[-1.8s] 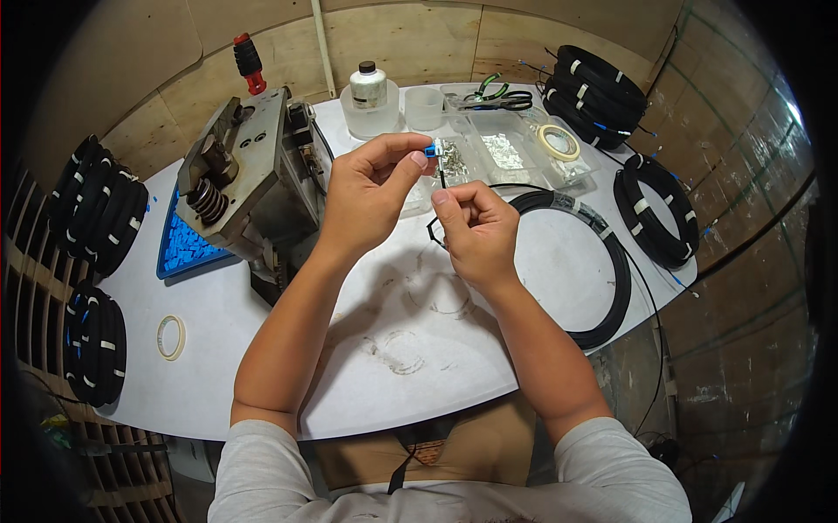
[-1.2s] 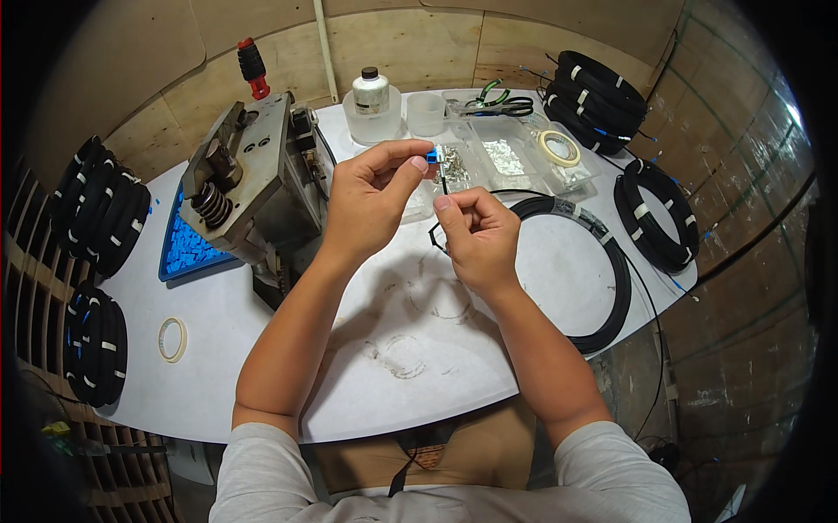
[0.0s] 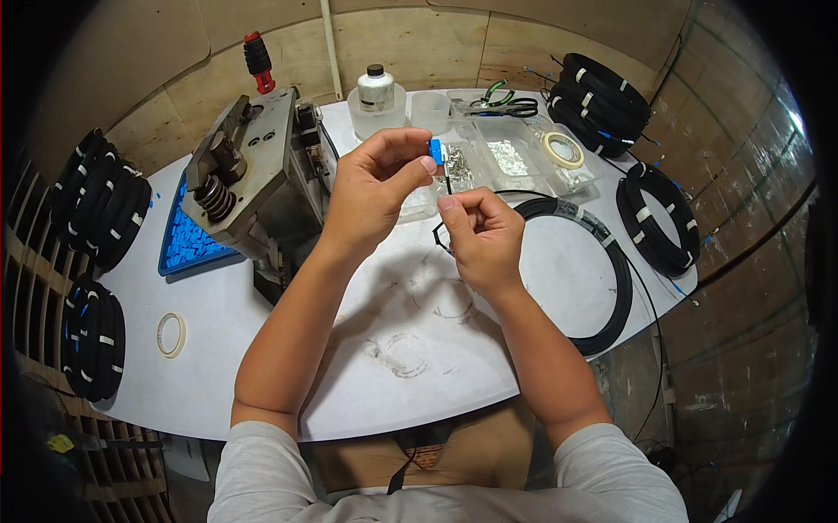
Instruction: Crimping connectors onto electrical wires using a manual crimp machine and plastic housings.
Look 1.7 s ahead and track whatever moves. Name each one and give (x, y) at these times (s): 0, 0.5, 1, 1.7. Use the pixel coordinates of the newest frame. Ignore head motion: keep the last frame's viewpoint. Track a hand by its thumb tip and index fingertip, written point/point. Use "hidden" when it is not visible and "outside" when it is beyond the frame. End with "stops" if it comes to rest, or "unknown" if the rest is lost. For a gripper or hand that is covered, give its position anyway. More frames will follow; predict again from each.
left hand: (432, 163)/(430, 137) (413, 148)/(414, 130) (412, 147)/(415, 129) (430, 168)/(437, 139)

